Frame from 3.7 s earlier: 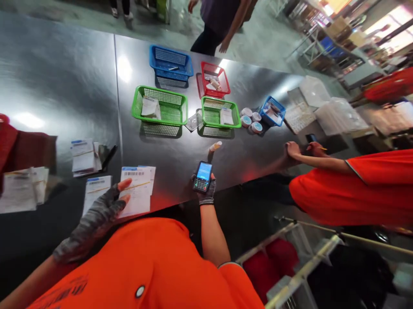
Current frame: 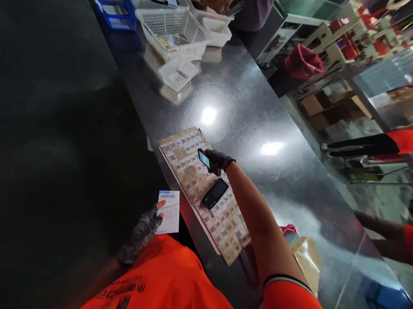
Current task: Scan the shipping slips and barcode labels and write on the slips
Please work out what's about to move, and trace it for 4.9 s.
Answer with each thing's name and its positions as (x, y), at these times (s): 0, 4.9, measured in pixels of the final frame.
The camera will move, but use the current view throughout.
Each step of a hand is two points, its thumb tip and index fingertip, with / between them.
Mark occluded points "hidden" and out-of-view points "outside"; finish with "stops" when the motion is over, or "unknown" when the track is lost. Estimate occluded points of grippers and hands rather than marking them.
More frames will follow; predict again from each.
handheld barcode scanner with lit screen: (206, 160) outside
right hand: (197, 150)/(204, 156) (254, 306)/(248, 301)

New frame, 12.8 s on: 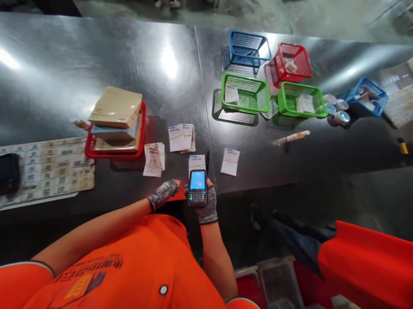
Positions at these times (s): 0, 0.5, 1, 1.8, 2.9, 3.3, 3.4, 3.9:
handheld barcode scanner with lit screen: (197, 187) (198, 190) (180, 216) (158, 249) (195, 216) (213, 219) (213, 220) (188, 235)
white shipping slips with blue header: (197, 164) (197, 164) (197, 164) (196, 167) hidden (190, 156) (187, 155) hidden
right hand: (203, 175)/(193, 179) (204, 178)/(191, 180) (193, 208)/(181, 202) (168, 250)/(173, 227) (202, 198)/(184, 204) (216, 196)/(195, 207) (217, 199)/(195, 208) (204, 219)/(179, 219)

